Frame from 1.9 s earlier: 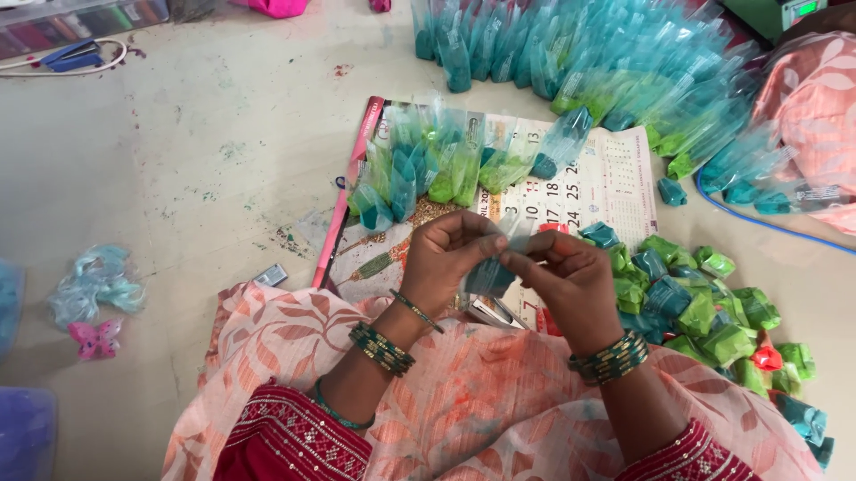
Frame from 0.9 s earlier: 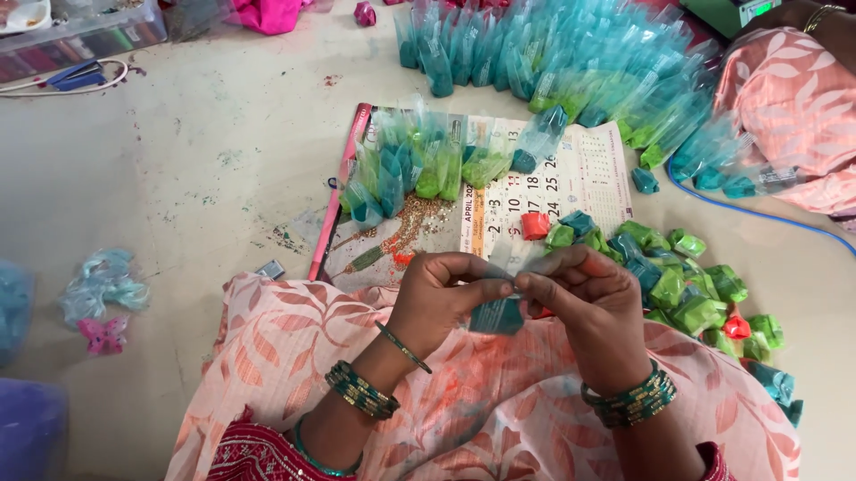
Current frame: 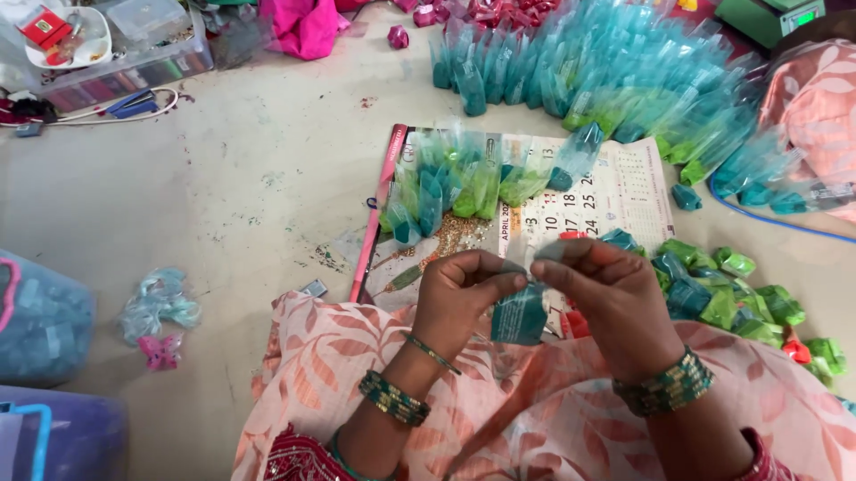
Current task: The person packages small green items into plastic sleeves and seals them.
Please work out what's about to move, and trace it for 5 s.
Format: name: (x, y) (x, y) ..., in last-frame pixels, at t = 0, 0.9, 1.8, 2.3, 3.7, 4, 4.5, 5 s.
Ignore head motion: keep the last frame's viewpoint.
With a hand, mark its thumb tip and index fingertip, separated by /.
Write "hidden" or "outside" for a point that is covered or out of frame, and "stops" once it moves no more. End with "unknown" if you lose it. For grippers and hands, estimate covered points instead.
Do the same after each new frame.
teal powder packet in clear sleeve: (518, 313) (514, 292) (504, 289) (500, 293) (489, 298) (491, 295) (489, 289) (486, 287)
left hand: (516, 282)/(512, 273) (500, 250)/(500, 247) (504, 250)/(503, 233) (488, 251)/(496, 240) (492, 254)/(500, 254) (483, 249)/(494, 254) (490, 250)/(496, 252) (490, 253)/(493, 258)
right hand: (546, 273)/(540, 257) (544, 260)/(527, 254) (523, 256)/(515, 243) (532, 255)/(522, 245) (515, 263)/(512, 247) (517, 271)/(507, 250) (522, 264)/(511, 246) (509, 262)/(508, 252)

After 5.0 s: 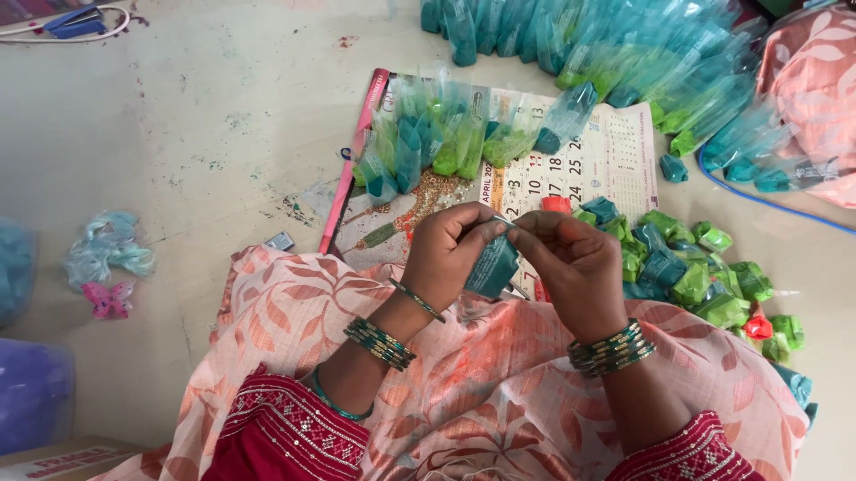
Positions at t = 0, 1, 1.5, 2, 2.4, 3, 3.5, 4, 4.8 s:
teal powder packet in clear sleeve: (492, 265) (499, 215) (492, 219) (497, 209) (504, 203) (503, 210) (507, 205) (506, 206) (502, 214)
left hand: (499, 227)/(502, 232) (456, 191)/(461, 181) (452, 200)/(457, 192) (449, 203)/(454, 197) (450, 205)/(456, 199) (450, 206)/(455, 201) (450, 208)/(455, 205) stops
right hand: (520, 238)/(519, 226) (511, 200)/(511, 199) (507, 198)/(509, 200) (516, 201)/(516, 206) (525, 188)/(525, 191) (524, 197)/(522, 199) (528, 189)/(526, 189) (527, 196)/(526, 197) (519, 205)/(519, 208)

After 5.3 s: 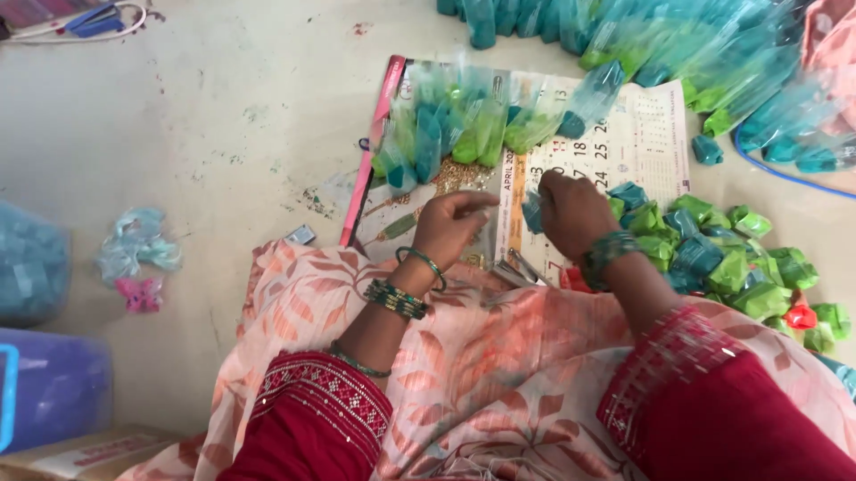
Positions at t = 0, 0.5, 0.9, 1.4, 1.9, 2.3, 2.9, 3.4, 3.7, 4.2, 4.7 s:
teal powder packet in clear sleeve: (532, 214) (534, 245) (507, 238) (505, 230) (519, 225) (513, 228) (520, 224) (520, 209) (503, 197) stops
left hand: (486, 214)/(495, 203) (526, 215)/(532, 210) (505, 204)/(516, 210) (507, 200)/(516, 206) (512, 203)/(521, 204) (502, 202)/(510, 209) (514, 211)/(516, 205) (524, 212)/(527, 192) (519, 194)/(519, 184) (510, 191)/(516, 187) (517, 193)/(523, 190)
right hand: (544, 197)/(546, 196) (549, 209)/(545, 204) (538, 211)/(534, 197) (532, 222)/(524, 197) (542, 205)/(540, 194) (539, 219)/(527, 203) (551, 213)/(537, 204) (546, 210)/(540, 204) (529, 213)/(530, 206) (520, 217)/(522, 213) (523, 207)/(521, 210)

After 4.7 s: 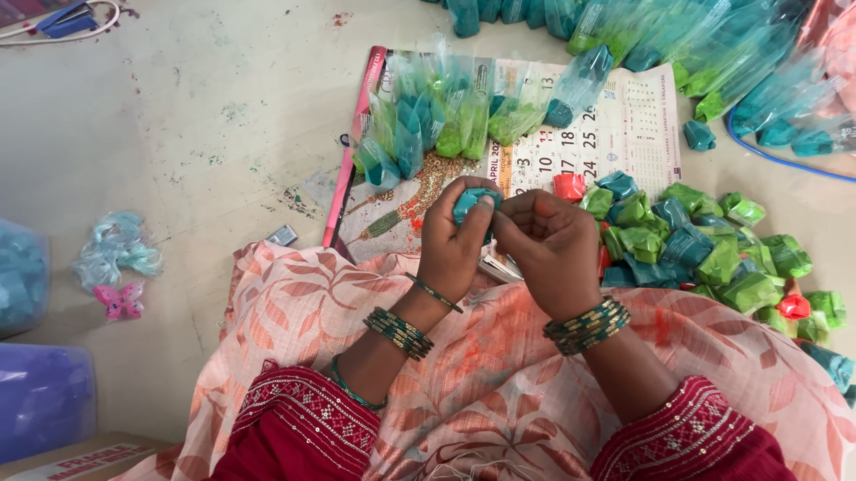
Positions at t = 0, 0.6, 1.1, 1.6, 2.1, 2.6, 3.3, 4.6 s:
teal powder packet in clear sleeve: (476, 207) (437, 215) (445, 217) (468, 215) (474, 219) (477, 212) (446, 203) (611, 193)
small metal stapler: (500, 266) (490, 268) (499, 249) (496, 256) (512, 253) (510, 243) (501, 254) (508, 288)
left hand: (490, 200)/(497, 197) (433, 185)/(453, 190) (443, 192)/(457, 191) (478, 213)/(487, 206) (491, 229)/(495, 223) (501, 220)/(498, 215) (431, 181)/(444, 185) (468, 212)/(474, 222)
right hand: (497, 215)/(496, 218) (485, 281)/(507, 256) (488, 247)/(491, 221) (492, 269)/(483, 249) (495, 270)/(484, 244) (499, 250)/(490, 241) (483, 260)/(508, 241) (601, 202)/(615, 191)

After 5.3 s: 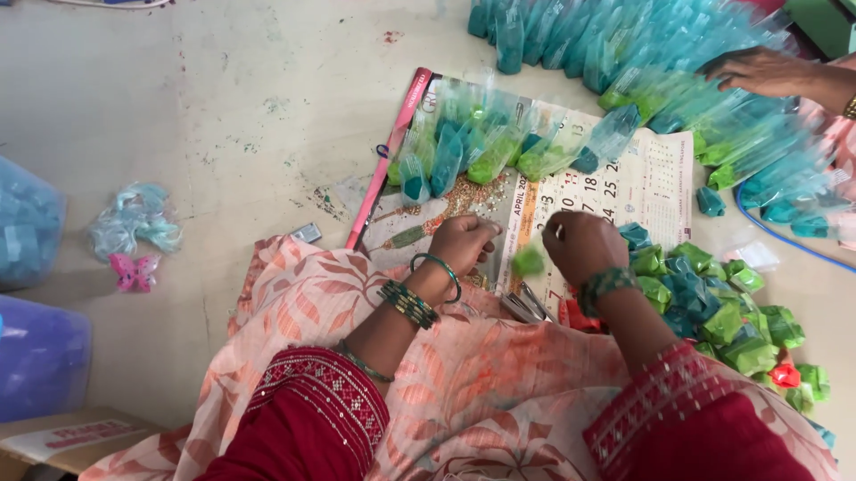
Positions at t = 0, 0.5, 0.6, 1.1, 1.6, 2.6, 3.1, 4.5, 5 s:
green powder packet in clear sleeve: (528, 261) (533, 276) (558, 304) (532, 279) (549, 248) (523, 248) (532, 246) (512, 213) (523, 222)
left hand: (499, 227)/(499, 237) (499, 227)/(500, 236) (498, 229)/(498, 238) (498, 232)/(501, 238) (495, 234)/(496, 224) (505, 237)/(512, 229) (504, 235)/(510, 231) (492, 215)/(497, 215) (503, 225)/(500, 224)
right hand: (547, 233)/(550, 236) (556, 275)/(556, 274) (566, 259)/(567, 262) (560, 259)/(560, 259) (565, 241)/(565, 239) (566, 240)/(566, 225) (564, 244)/(563, 232) (525, 265)/(540, 242) (526, 262)/(527, 244)

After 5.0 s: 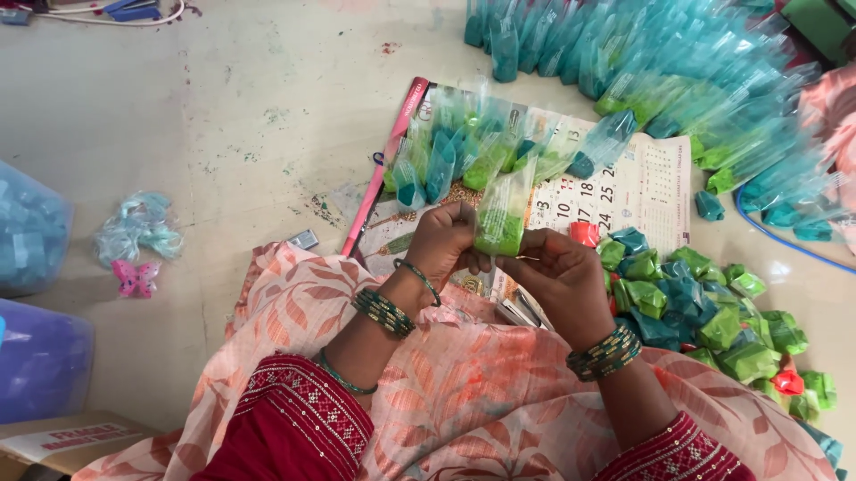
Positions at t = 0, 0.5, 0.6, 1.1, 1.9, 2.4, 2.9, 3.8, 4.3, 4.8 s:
green powder packet in clear sleeve: (500, 224) (521, 213) (519, 212) (521, 219) (519, 219) (523, 230) (534, 231) (519, 250) (528, 253) (517, 257)
left hand: (485, 229)/(481, 228) (499, 243)/(497, 220) (500, 240)/(497, 221) (500, 242)/(492, 227) (509, 248)/(495, 235) (512, 263)/(505, 243) (524, 259)/(514, 235) (517, 243)/(510, 236) (518, 247)/(514, 242) (514, 247)/(505, 238)
right hand: (505, 265)/(506, 247) (528, 251)/(531, 245) (527, 253)/(527, 241) (518, 257)/(516, 246) (527, 246)/(542, 229) (522, 252)/(533, 242) (553, 231)/(556, 228) (553, 236)/(553, 233) (559, 234)/(559, 228) (544, 245)/(544, 237)

